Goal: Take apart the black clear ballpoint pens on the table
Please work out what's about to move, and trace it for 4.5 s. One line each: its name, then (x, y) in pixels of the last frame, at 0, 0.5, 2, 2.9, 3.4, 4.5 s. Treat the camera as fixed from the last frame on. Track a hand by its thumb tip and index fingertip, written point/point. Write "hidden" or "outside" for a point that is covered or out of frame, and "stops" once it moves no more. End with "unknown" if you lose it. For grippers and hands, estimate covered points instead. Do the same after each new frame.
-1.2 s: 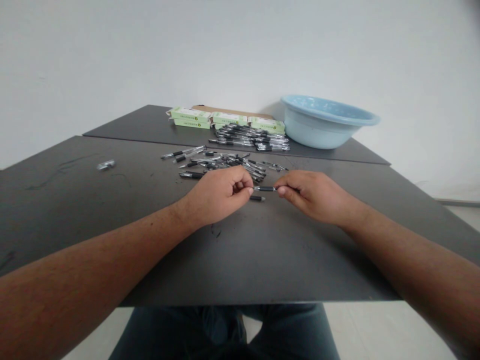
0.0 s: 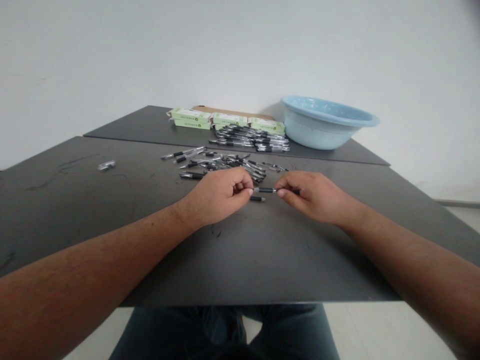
clear pen barrel with black grip: (271, 190) (271, 190) (272, 193) (271, 193) (271, 194) (303, 177)
right hand: (280, 194)/(276, 194) (279, 194)/(276, 192) (277, 197)/(275, 194) (276, 197)/(274, 199) (276, 196)/(274, 200) (297, 187)/(297, 187)

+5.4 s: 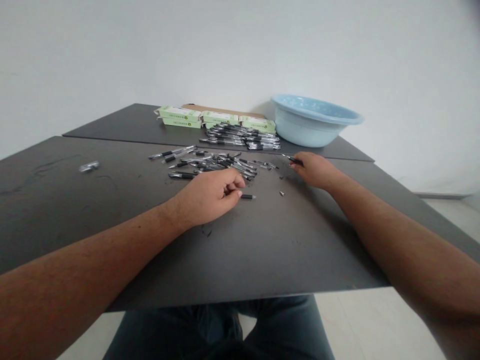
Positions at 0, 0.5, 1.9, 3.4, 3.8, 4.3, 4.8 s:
clear pen barrel with black grip: (299, 162) (272, 188) (272, 183) (258, 188) stops
small silver pen tip cone: hidden (253, 198) (246, 188) stops
left hand: (238, 193)/(241, 189) (248, 203)/(255, 197) (242, 189)/(244, 189) stops
right hand: (291, 166)/(291, 166) (260, 200)/(262, 199) (264, 194)/(264, 190) (264, 192)/(252, 188) (264, 192)/(261, 192) (264, 193)/(262, 194) (265, 196)/(263, 193)

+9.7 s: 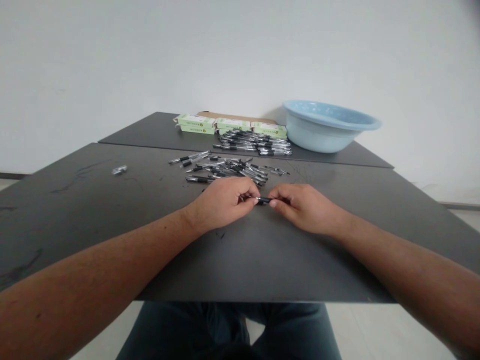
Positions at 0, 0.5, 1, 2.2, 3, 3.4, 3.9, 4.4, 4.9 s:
clear pen barrel with black grip: (268, 200) (269, 198) (300, 167) (281, 186) (283, 188) (278, 186) (276, 187) (272, 190) (272, 190)
small silver pen tip cone: (257, 199) (257, 196) (288, 162) (265, 178) (266, 179) (265, 183) hidden hidden hidden
clear pen cap with black clip: hidden hidden hidden (262, 194) (257, 189) (255, 184) (256, 185) stops
left hand: (253, 200)/(255, 200) (253, 198)/(256, 196) (243, 183)/(244, 180) (254, 199)/(259, 193) (251, 193)/(255, 187) (250, 188)/(251, 184) (250, 187)/(250, 183) (252, 193)/(255, 187) (252, 192)/(255, 186)
right hand: (272, 205)/(268, 204) (275, 202)/(268, 201) (296, 173)/(295, 166) (276, 194)/(270, 189) (278, 194)/(271, 185) (282, 189)/(276, 187) (281, 191)/(274, 189) (276, 194)/(269, 191) (275, 194)/(267, 190)

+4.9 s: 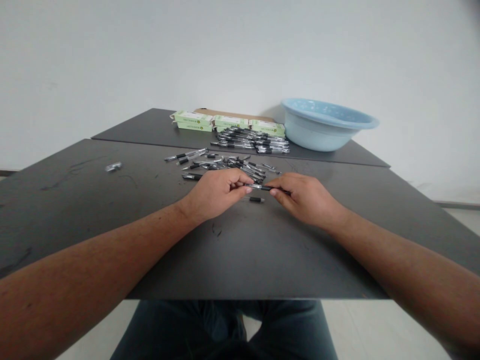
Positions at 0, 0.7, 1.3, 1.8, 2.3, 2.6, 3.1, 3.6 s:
clear pen barrel with black grip: (269, 188) (269, 189) (268, 189) (268, 186) (268, 185) (268, 185) (266, 185) (267, 143)
right hand: (273, 192)/(265, 188) (273, 193)/(265, 191) (273, 193)/(264, 190) (278, 190)/(271, 187) (278, 190)/(271, 188) (277, 191)/(271, 189) (275, 190)/(269, 191) (269, 146)/(264, 146)

